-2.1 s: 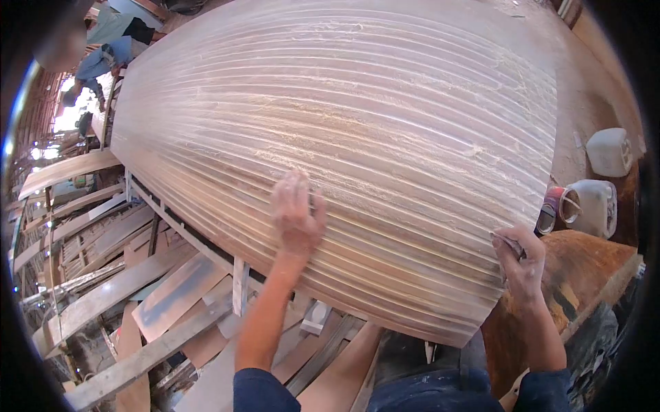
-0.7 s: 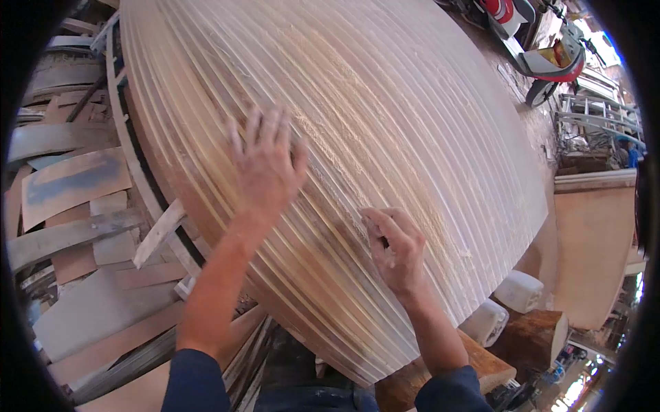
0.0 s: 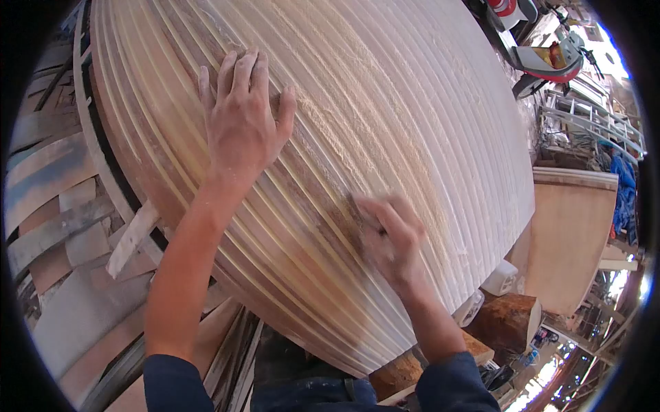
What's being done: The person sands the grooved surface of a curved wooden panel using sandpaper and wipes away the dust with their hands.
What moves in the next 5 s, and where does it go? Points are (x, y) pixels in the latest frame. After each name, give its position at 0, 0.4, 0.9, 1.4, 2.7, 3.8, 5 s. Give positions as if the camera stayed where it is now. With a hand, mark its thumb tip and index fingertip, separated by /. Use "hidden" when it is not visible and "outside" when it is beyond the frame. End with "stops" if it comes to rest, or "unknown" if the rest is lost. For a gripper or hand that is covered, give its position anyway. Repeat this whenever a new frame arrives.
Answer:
small folded piece of sandpaper: (357, 208) (365, 211) (371, 232) (372, 231) (369, 225) (348, 180) (451, 344)
left hand: (286, 88)/(259, 56) (288, 89)/(260, 57) (289, 89)/(262, 53) (291, 89)/(263, 55) (290, 91)/(267, 53) (292, 94)/(267, 53) (386, 250)/(377, 215)
right hand: (368, 221)/(359, 195) (369, 225)/(362, 199) (382, 241)/(375, 220) (378, 237)/(372, 216) (378, 234)/(373, 215) (360, 207)/(356, 193) (447, 343)/(451, 339)

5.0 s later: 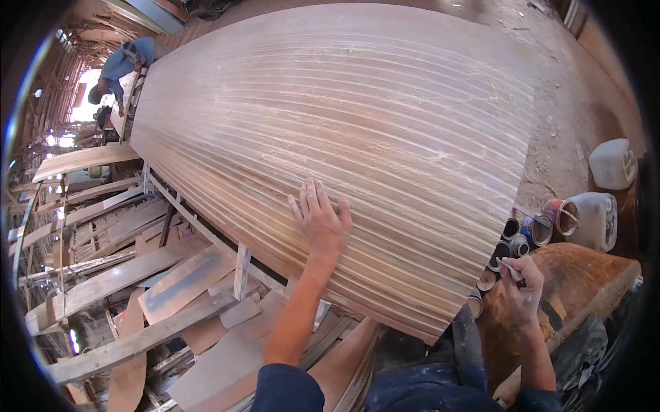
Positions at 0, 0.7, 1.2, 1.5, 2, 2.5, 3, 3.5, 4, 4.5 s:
small folded piece of sandpaper: (510, 270) (498, 248) (346, 196) (346, 201) (330, 191) (294, 180) (324, 193) (329, 193) (291, 177) (322, 190)
left hand: (342, 197)/(315, 180) (521, 332)/(523, 309) (345, 228)/(341, 220) (246, 172)/(242, 167) (248, 146)/(233, 144) stops
right hand: (504, 270)/(506, 262) (502, 254)/(499, 228) (356, 200)/(337, 186) (352, 203)/(335, 193) (342, 196)/(322, 184) (311, 187)/(292, 177) (335, 196)/(318, 184) (333, 196)/(319, 186) (296, 180)/(285, 172) (330, 191)/(313, 182)

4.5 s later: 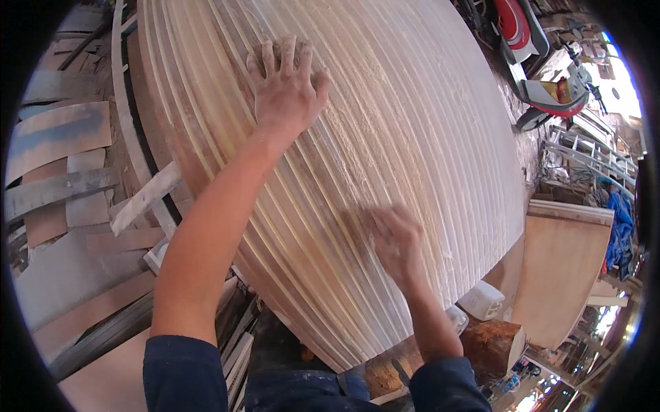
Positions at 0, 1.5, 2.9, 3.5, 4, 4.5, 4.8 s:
small folded piece of sandpaper: (371, 219) (324, 129) (432, 366) (417, 339) (407, 328) (344, 198) (251, 23)
left hand: (323, 72)/(306, 41) (323, 71)/(306, 40) (421, 360)/(422, 337) (377, 301)/(387, 279) (214, 91)/(193, 75) (232, 33)/(212, 15) (231, 31)/(214, 13)
right hand: (377, 227)/(370, 205) (336, 150)/(334, 140) (429, 363)/(432, 359) (414, 346)/(421, 340) (407, 334)/(413, 326) (345, 209)/(348, 194) (252, 25)/(254, 22)

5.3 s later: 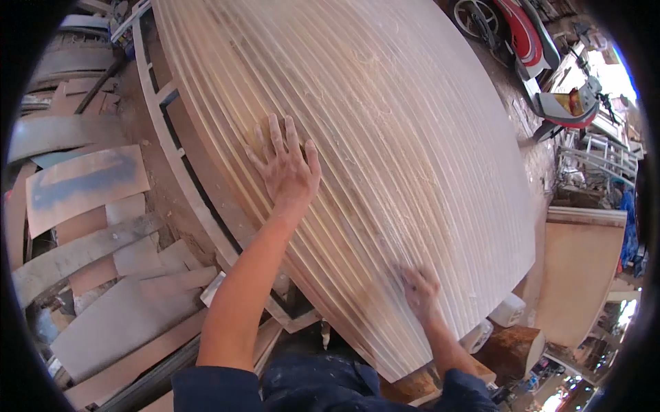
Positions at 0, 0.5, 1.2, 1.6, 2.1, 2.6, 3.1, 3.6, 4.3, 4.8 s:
small folded piece of sandpaper: (403, 274) (315, 117) (351, 169) (444, 365) (394, 368) (403, 269) (442, 344) (438, 339) (437, 340) (442, 353)
left hand: (307, 144)/(284, 118) (310, 141)/(286, 115) (313, 138)/(283, 112) (317, 139)/(285, 112) (394, 372)/(401, 358) (399, 268)/(407, 267) (438, 341)/(445, 345) (431, 338)/(441, 341) (432, 339)/(442, 344) (437, 348)/(447, 353)
right hand: (404, 275)/(402, 264) (324, 131)/(320, 123) (360, 179)/(355, 165) (442, 380)/(443, 372) (393, 369)/(409, 362) (438, 355)/(449, 354) (438, 353)/(444, 352) (439, 355)/(437, 351) (429, 361)/(413, 360) (428, 360)/(413, 360)

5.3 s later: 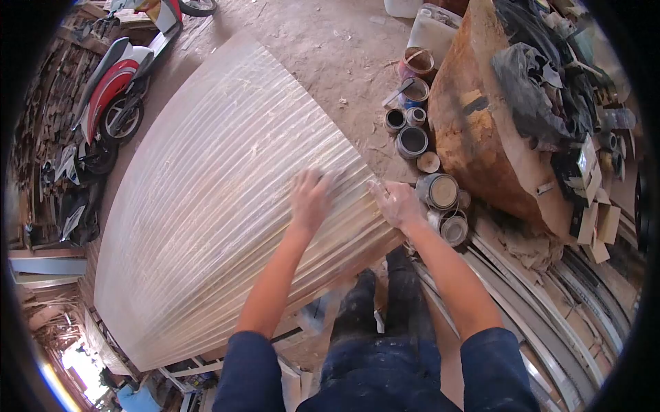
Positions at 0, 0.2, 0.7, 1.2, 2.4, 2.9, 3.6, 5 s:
small folded piece of sandpaper: (335, 177) (362, 160) (334, 179) (342, 169) (359, 158) (347, 168) (359, 161) (274, 260)
left hand: (332, 186)/(338, 172) (351, 166)/(356, 156) (333, 181)/(337, 171) (343, 168)/(343, 162) (348, 172)/(354, 162) (341, 181)/(347, 169) (347, 177)/(350, 165) (269, 276)/(258, 262)
right hand: (368, 184)/(384, 196) (369, 183)/(384, 195) (368, 184)/(384, 194) (369, 184)/(384, 195) (370, 182)/(383, 193) (368, 182)/(380, 192) (372, 183)/(381, 192) (276, 266)/(279, 237)

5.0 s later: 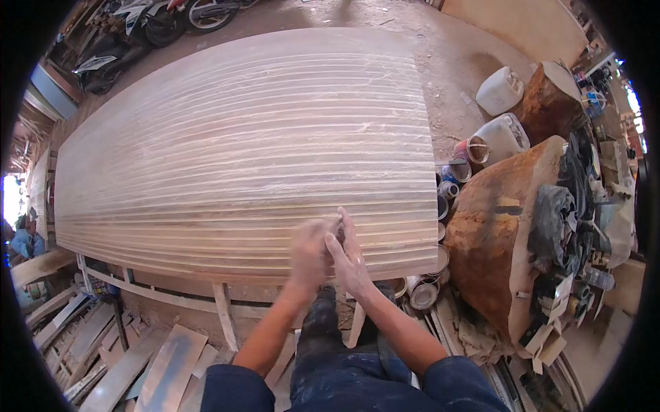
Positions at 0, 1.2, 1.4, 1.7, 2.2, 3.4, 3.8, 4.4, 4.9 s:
small folded piece of sandpaper: (336, 226) (424, 187) (402, 188) (282, 194) (369, 193) (485, 208) (423, 181) (426, 189) (426, 189)
left hand: (320, 238)/(319, 219) (247, 210)/(236, 204) (205, 203)/(189, 209) (205, 201)/(188, 209) (206, 199)/(185, 207) stops
right hand: (339, 232)/(350, 210) (428, 189)/(423, 183) (404, 189)/(397, 184) (306, 195)/(296, 193) (390, 192)/(379, 188) (480, 214)/(478, 207) (429, 185)/(424, 180) (423, 191)/(420, 186) (423, 191)/(418, 187)

